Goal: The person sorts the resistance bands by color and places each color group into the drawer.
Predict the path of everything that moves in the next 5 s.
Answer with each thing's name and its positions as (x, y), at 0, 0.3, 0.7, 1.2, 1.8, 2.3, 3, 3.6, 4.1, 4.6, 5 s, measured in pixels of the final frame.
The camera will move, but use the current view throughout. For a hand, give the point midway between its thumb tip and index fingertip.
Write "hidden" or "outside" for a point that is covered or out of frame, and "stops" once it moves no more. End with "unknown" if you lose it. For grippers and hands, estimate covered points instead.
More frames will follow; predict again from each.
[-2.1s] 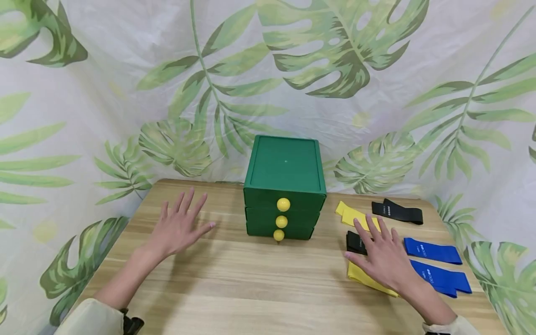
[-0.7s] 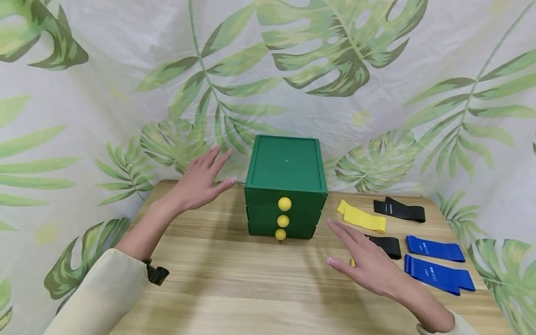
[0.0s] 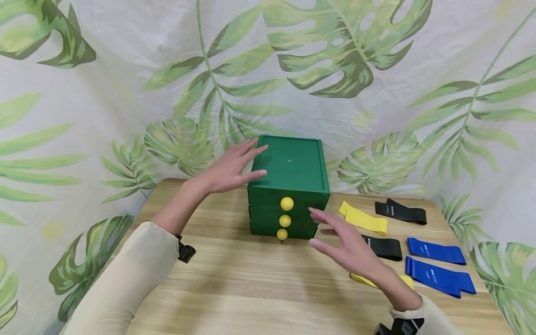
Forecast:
green top drawer with yellow knob: (287, 200) (287, 200) (287, 200) (287, 200) (288, 199) (288, 203) (287, 211) (287, 219) (287, 225) stops
left hand: (256, 160) (266, 160) (273, 159) (275, 164) stops
right hand: (300, 223) (292, 217) (285, 210) (278, 207) (275, 204) (276, 208) (275, 223) (274, 236) (273, 246) (275, 250) (290, 260)

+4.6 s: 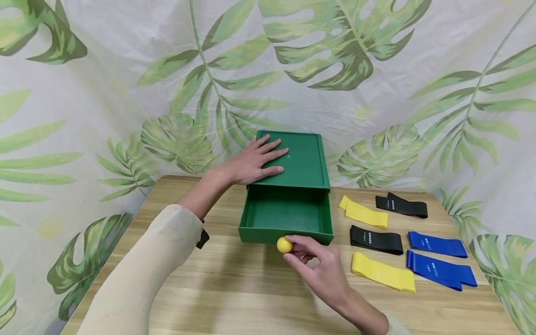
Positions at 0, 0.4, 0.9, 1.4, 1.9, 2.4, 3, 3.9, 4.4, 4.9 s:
yellow resistance band: (383, 273) (383, 273) (383, 273) (383, 273) (383, 273) (357, 261) (356, 262) (351, 262) (344, 253) (325, 239)
right hand: (274, 247) (289, 256) (322, 258) (338, 256) (342, 258) (341, 263) (341, 263) (347, 250) (350, 240) (350, 230)

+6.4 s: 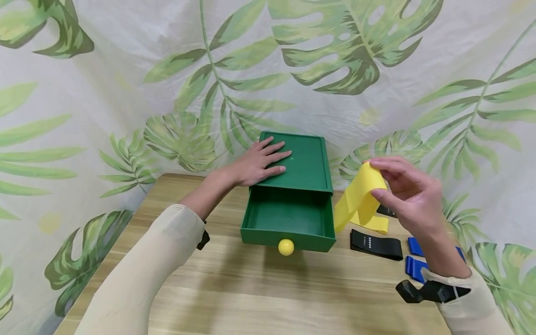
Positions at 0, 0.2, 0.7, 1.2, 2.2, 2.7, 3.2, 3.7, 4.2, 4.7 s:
yellow resistance band: (360, 195) (360, 188) (340, 184) (319, 195) (293, 209) (286, 212) (281, 214) (280, 220) stops
right hand: (359, 178) (355, 169) (341, 164) (316, 176) (283, 195) (274, 201) (269, 204) (282, 197) (308, 187) (330, 185)

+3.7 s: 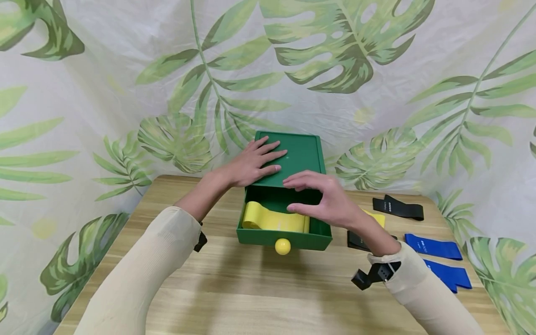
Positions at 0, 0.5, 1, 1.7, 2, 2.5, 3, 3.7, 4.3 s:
yellow resistance band: (376, 219) (376, 219) (376, 219) (376, 219) (376, 219) (376, 219) (344, 210) stops
right hand: (278, 197) (304, 187) (325, 184) (332, 192) (334, 196) (334, 205) (334, 210) stops

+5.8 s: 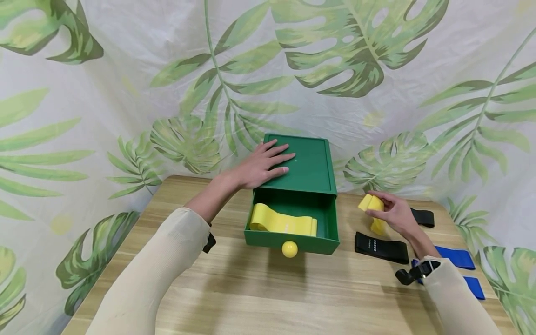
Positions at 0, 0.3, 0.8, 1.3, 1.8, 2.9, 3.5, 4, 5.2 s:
yellow resistance band: (374, 209) (375, 203) (377, 191) (372, 185) (357, 180) (318, 195) (308, 210) (302, 211) (302, 211)
right hand: (356, 201) (359, 195) (362, 185) (356, 177) (342, 173) (301, 189) (284, 205) (277, 209) (289, 244)

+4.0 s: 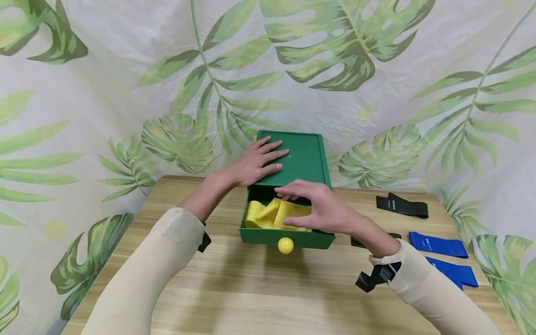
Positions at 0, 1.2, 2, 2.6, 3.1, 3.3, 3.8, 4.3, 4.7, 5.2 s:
green top drawer with yellow knob: (287, 224) (287, 224) (287, 224) (287, 223) (288, 215) (288, 210) (288, 203) (288, 198) stops
right hand: (270, 206) (283, 241) (278, 251) (275, 246) (276, 231) (277, 224) (278, 210) (279, 202) (278, 202) (282, 209)

